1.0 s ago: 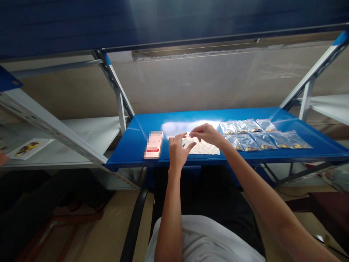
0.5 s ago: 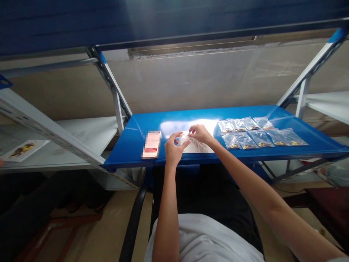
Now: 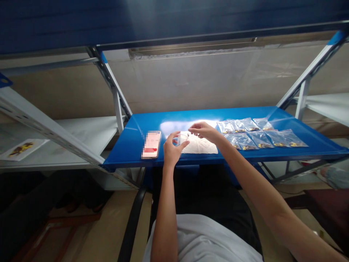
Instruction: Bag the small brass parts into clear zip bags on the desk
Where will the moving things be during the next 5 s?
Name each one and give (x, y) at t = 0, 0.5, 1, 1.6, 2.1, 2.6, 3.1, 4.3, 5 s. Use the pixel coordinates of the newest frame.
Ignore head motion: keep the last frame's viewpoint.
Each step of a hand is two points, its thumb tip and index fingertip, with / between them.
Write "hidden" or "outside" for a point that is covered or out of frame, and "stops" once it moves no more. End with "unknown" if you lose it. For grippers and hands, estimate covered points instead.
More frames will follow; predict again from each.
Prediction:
clear zip bag with brass parts: (182, 139) (183, 140) (183, 141) (185, 141) (184, 145) (184, 147) (192, 146) (191, 144) (193, 147)
left hand: (189, 141)/(181, 132) (189, 141)/(182, 132) (187, 142)/(181, 133) (190, 141)/(185, 133) (189, 142)/(184, 134) (191, 145)/(185, 134) (193, 145)/(187, 137) (184, 136)/(186, 138) (190, 137)/(191, 139)
right hand: (188, 130)/(190, 133) (185, 132)/(184, 135) (189, 134)/(188, 134) (189, 138)/(187, 136) (187, 141)/(185, 141) (190, 141)/(191, 142) (199, 136)/(202, 134) (195, 135)/(193, 137) (193, 137)/(193, 141)

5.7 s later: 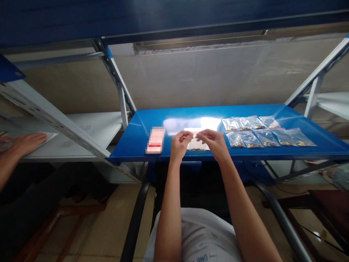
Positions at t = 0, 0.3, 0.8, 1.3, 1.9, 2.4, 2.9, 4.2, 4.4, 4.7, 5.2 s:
clear zip bag with brass parts: (196, 143) (196, 143) (196, 144) (196, 144) (198, 145) (210, 140) (269, 131) (286, 121) (287, 121) (284, 122) (284, 122)
left hand: (193, 134)/(193, 134) (193, 133)/(193, 134) (195, 134)/(195, 134) (195, 134)/(195, 135) (195, 133)/(196, 136) (207, 136)/(204, 135) (269, 135)/(262, 131) (279, 123)/(276, 126) (282, 121)/(283, 123) (256, 121)/(259, 121) (188, 137)/(188, 135)
right hand: (197, 134)/(197, 136) (197, 134)/(197, 137) (196, 134)/(196, 136) (195, 135)/(195, 137) (200, 136)/(198, 139) (210, 131)/(209, 132) (271, 131)/(274, 124) (291, 123)/(283, 122) (292, 122)/(284, 120) (270, 120)/(261, 118) (209, 142)/(205, 143)

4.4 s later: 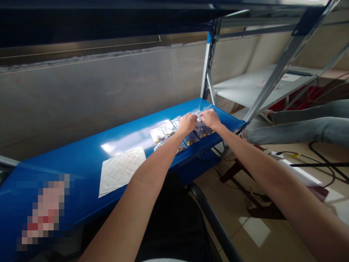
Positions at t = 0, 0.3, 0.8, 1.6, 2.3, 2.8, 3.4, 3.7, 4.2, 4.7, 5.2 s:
clear zip bag: (164, 151) (164, 151) (164, 151) (164, 151) (164, 151) (164, 151) (161, 151) (157, 154) (133, 163) (121, 164) (125, 170)
left hand: (195, 119)/(197, 120) (165, 133)/(170, 131) (98, 183)/(101, 177) (95, 186)/(99, 179) (84, 192)/(90, 184) (82, 194)/(89, 186) (89, 193)/(97, 184) (124, 177)/(129, 168) (112, 167)/(121, 164) (108, 179)/(108, 166) (105, 177)/(108, 170)
right hand: (203, 116)/(199, 116) (181, 125)/(175, 124) (131, 174)/(127, 177) (132, 173)/(127, 173) (143, 174)/(140, 174) (158, 162)/(160, 158) (155, 166)/(156, 165) (156, 167)/(154, 166) (128, 173)/(125, 173) (103, 172)/(108, 175) (107, 172)/(112, 175)

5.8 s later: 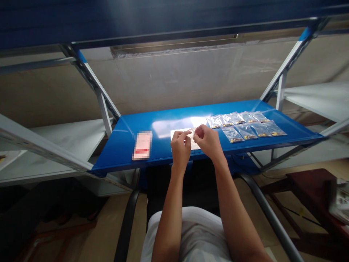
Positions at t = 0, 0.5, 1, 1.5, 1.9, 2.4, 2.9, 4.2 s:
clear zip bag: (193, 138) (193, 139) (193, 138) (185, 130) (181, 128) (180, 127) (181, 126) (183, 123)
left hand: (187, 136)/(192, 133) (190, 136)/(193, 133) (190, 135)/(189, 131) (178, 133)/(178, 129) (181, 137)/(176, 130) (181, 137)/(177, 132) (181, 137)/(176, 131) (180, 125)/(179, 120)
right hand: (195, 135)/(195, 135) (193, 134)/(192, 132) (198, 130)/(198, 131) (191, 123)/(192, 124) (183, 122)/(182, 125) (181, 125)/(179, 123) (185, 123)/(183, 121) (186, 128)/(190, 122)

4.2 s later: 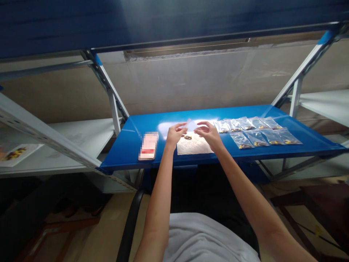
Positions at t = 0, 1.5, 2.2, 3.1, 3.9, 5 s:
clear zip bag: (191, 126) (183, 125) (179, 125) stops
clear zip bag: (241, 140) (241, 140) (241, 139) (217, 138) (206, 142) (204, 145)
left hand: (188, 127)/(187, 123) (179, 127)/(180, 122) (235, 141)/(234, 133) (216, 137)/(215, 137) (207, 139)/(207, 139) (204, 139)/(205, 140)
right hand: (194, 131)/(198, 125) (191, 125)/(189, 124) (240, 146)/(236, 145) (215, 133)/(213, 136) (206, 137)/(205, 141) (206, 139)/(205, 142)

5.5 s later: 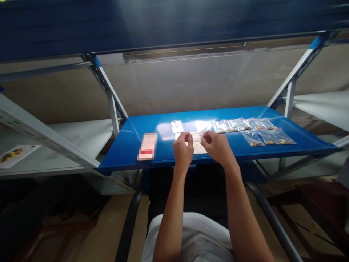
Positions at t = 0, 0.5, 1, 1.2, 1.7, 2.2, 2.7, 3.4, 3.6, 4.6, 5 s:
clear zip bag: (197, 142) (199, 143) (197, 136) (198, 138) (197, 137) (193, 130) (192, 130) (193, 130) (193, 129) (197, 124) (188, 121)
left hand: (192, 136)/(194, 136) (198, 140)/(200, 138) (192, 135)/(194, 132) (192, 135)/(194, 132) (189, 138)/(189, 132) (188, 133)/(191, 128) (188, 133)/(191, 125) (187, 132)/(191, 130) (186, 132)/(191, 128) (193, 128)/(192, 124) (184, 116)/(184, 112)
right hand: (202, 139)/(203, 143) (202, 139)/(204, 145) (207, 130)/(206, 133) (203, 134)/(200, 134) (203, 132)/(206, 131) (198, 126)/(194, 123) (195, 130)/(191, 125) (196, 135)/(197, 133) (198, 133)/(196, 131) (203, 123)/(208, 120) (192, 122)/(193, 123)

